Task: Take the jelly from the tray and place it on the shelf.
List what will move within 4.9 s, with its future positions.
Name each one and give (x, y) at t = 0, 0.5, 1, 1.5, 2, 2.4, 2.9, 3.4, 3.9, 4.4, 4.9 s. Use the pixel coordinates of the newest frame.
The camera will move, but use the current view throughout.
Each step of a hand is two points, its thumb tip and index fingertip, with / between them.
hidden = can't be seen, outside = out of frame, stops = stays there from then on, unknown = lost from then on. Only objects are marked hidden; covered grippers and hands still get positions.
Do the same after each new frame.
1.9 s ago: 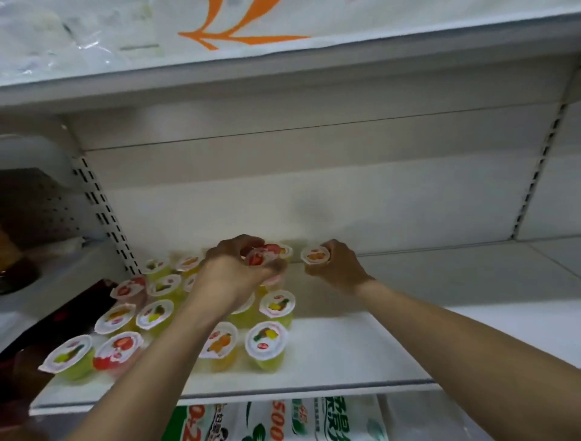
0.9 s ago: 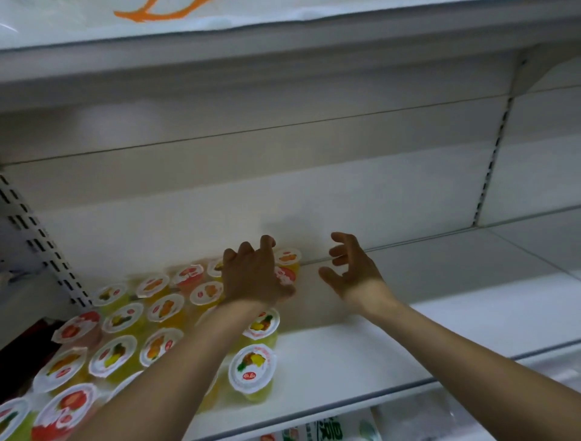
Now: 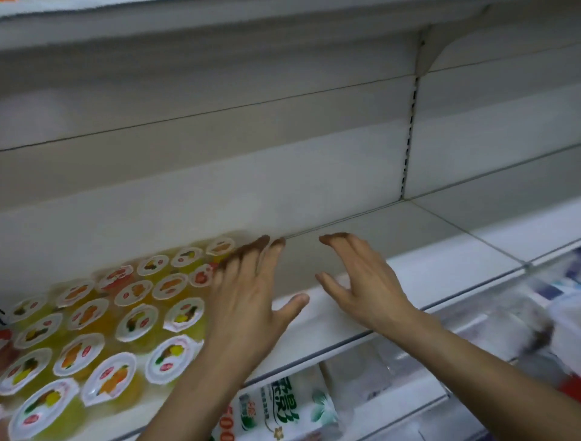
pink jelly cup: hidden hidden hidden outside outside outside (382, 282) (254, 293) (241, 294) stops
yellow-green jelly cup: hidden hidden outside outside outside outside (389, 335) (170, 349) (186, 330) (234, 339) hidden
left hand: (306, 290)/(278, 241) outside outside outside outside outside (401, 306)/(396, 307) (196, 342)/(165, 333) (216, 334)/(179, 302) (250, 342)/(232, 301) (298, 324)/(260, 280)
right hand: (318, 271)/(321, 238) outside outside outside outside outside (393, 270)/(396, 267) (255, 316)/(244, 296) (225, 318)/(226, 299) (284, 296)/(261, 271) (332, 297)/(322, 255)

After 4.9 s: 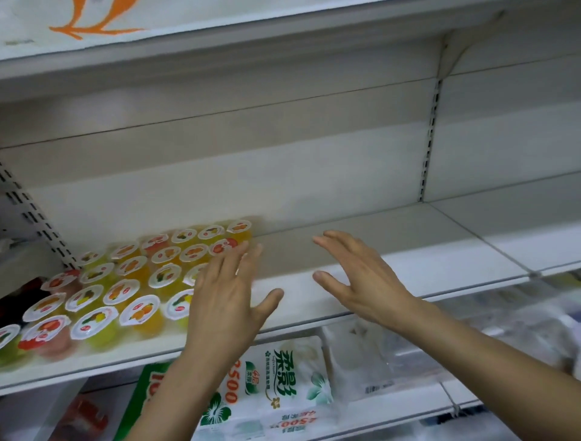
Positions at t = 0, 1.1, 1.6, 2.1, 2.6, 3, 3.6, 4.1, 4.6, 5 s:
yellow-green jelly cup: hidden hidden hidden outside outside (544, 257) (305, 241) (273, 227) stops
pink jelly cup: hidden hidden hidden outside outside (508, 251) (241, 226) (217, 224) (247, 217) (273, 241)
left hand: (281, 287)/(257, 249) outside outside outside outside (543, 266)/(537, 246) (259, 233)/(243, 217) (231, 231)/(208, 211) (257, 224)/(229, 194) (246, 241)/(237, 217)
right hand: (314, 270)/(313, 235) outside outside outside outside (567, 253)/(555, 245) (300, 246)/(300, 235) (271, 237)/(271, 225) (247, 212)/(245, 197) (265, 252)/(270, 235)

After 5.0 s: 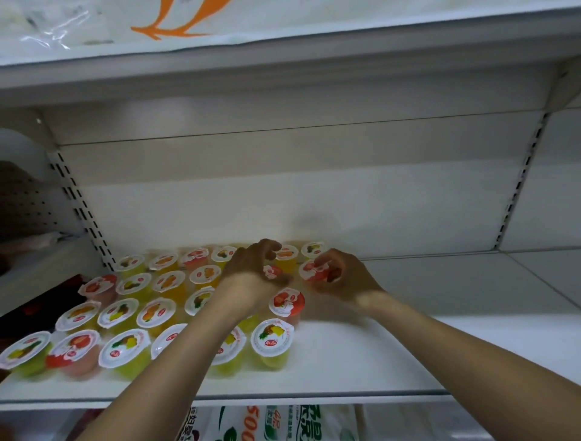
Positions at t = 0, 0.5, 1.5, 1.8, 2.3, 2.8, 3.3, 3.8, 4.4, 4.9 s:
pink jelly cup: hidden hidden hidden hidden outside outside outside (347, 311) (328, 305) (331, 303)
yellow-green jelly cup: hidden hidden outside outside outside outside (562, 392) (267, 318) (289, 313) (327, 335)
left hand: (291, 275)/(283, 244) (328, 280)/(314, 242) outside outside outside outside (570, 404)/(528, 351) (289, 326)/(256, 297) (307, 328)/(289, 280) (352, 352)/(316, 312)
right hand: (307, 287)/(314, 268) (342, 283)/(341, 246) outside outside outside outside (547, 363)/(562, 334) (345, 324)/(340, 300) (326, 318)/(324, 279) (393, 337)/(384, 299)

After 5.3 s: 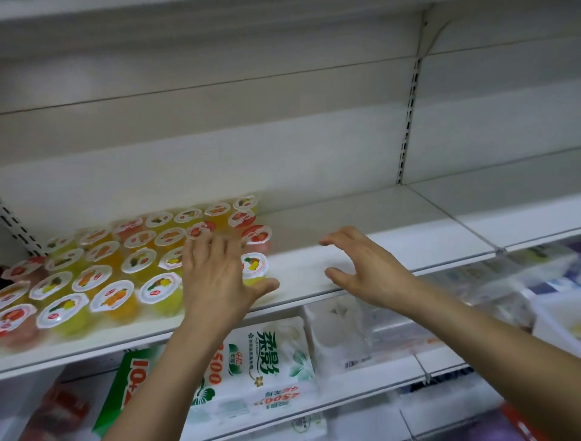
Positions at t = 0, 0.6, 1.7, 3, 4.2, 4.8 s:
orange jelly cup: hidden hidden hidden (369, 220) (279, 202) (279, 202)
yellow-green jelly cup: hidden hidden hidden (317, 229) (260, 197) (277, 216)
left hand: (279, 279)/(245, 245) (524, 321)/(502, 272) outside (349, 235)/(323, 214) (277, 200)/(260, 179) (289, 220)/(268, 207)
right hand: (328, 266)/(319, 238) (551, 319)/(545, 289) outside (366, 229)/(364, 203) (287, 205)/(286, 177) (328, 204)/(322, 181)

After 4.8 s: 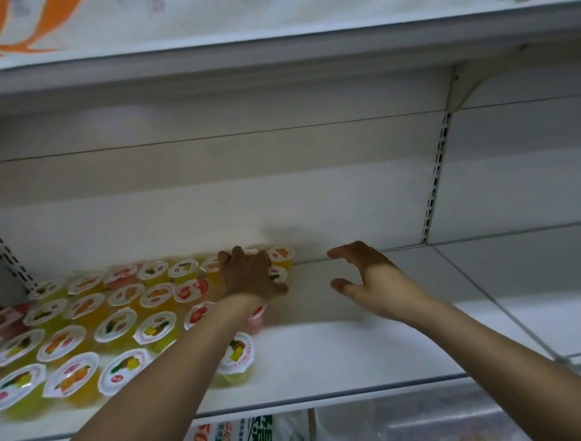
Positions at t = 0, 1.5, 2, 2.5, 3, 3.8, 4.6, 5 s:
pink jelly cup: hidden hidden hidden outside (448, 313) (290, 304) stops
orange jelly cup: hidden outside outside outside (396, 345) (249, 344) (281, 338) hidden
left hand: (288, 285)/(266, 265) outside outside outside (444, 369)/(403, 331) (277, 352)/(249, 315) (300, 362)/(277, 333) (341, 344)/(293, 312)
right hand: (331, 277)/(326, 247) outside outside outside (469, 345)/(456, 304) (268, 324)/(282, 288) (343, 314)/(338, 272) (389, 339)/(382, 286)

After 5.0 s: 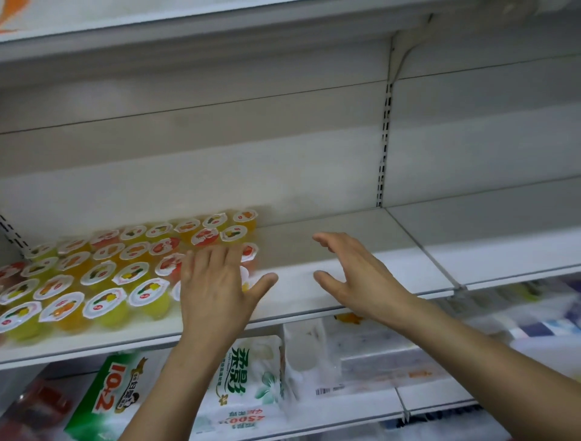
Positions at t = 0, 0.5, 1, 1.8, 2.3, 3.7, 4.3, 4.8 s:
orange jelly cup: hidden hidden outside outside (571, 300) (275, 212) stops
yellow-green jelly cup: hidden hidden outside outside (502, 294) (223, 209) (267, 220) (269, 223)
left hand: (275, 272)/(244, 254) (519, 344)/(497, 298) outside outside (531, 293)/(502, 271) (239, 207)/(221, 194) (278, 224)/(261, 203) (288, 223)/(269, 204)
right hand: (315, 268)/(313, 229) (546, 344)/(532, 310) outside outside (562, 308)/(573, 289) (272, 221)/(277, 204) (301, 216)/(303, 186) (315, 225)/(316, 194)

